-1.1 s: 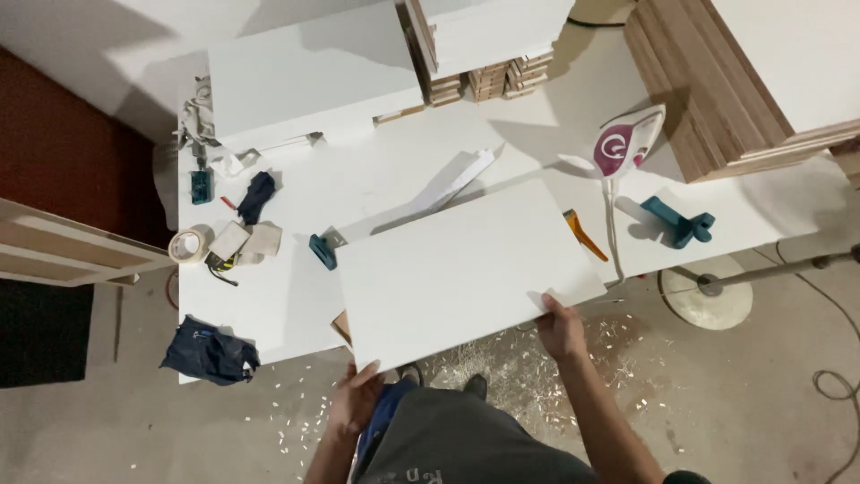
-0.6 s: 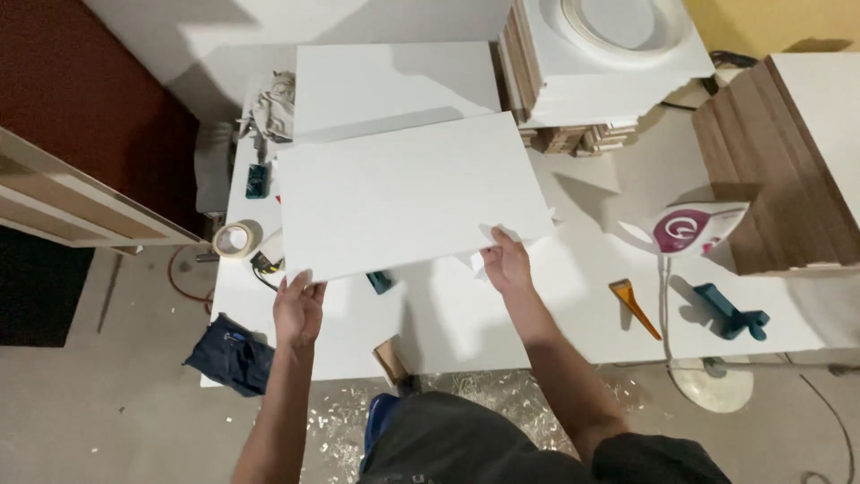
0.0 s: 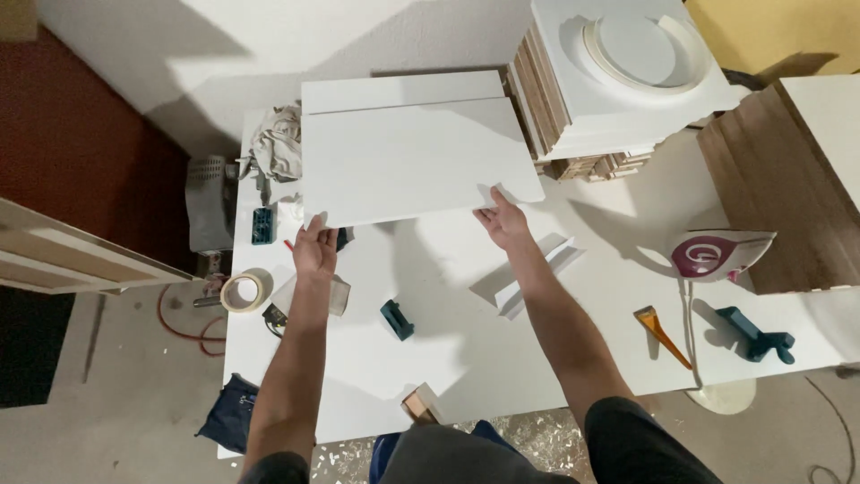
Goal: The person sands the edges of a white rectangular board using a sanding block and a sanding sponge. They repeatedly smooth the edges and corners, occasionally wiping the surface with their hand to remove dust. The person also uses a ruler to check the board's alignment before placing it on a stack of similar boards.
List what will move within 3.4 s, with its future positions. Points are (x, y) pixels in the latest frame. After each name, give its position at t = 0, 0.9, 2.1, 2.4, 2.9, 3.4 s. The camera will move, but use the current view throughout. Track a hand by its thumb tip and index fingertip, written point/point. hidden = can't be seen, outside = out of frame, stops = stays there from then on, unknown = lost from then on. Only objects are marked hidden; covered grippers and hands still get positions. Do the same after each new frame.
white rectangular board: (414, 159) (411, 133) (396, 128) stops
white rectangular board with brown edges: (833, 132) (833, 132) (833, 132) (833, 132) (836, 173) (839, 216)
left hand: (320, 220)/(314, 217) (320, 186)/(314, 200) (531, 306)/(534, 291) (671, 326)/(667, 335) (796, 336)/(782, 339) (840, 269)/(800, 266)
right hand: (492, 193)/(489, 192) (520, 163)/(516, 175) (576, 316)/(535, 300) (661, 347)/(668, 331) outside outside

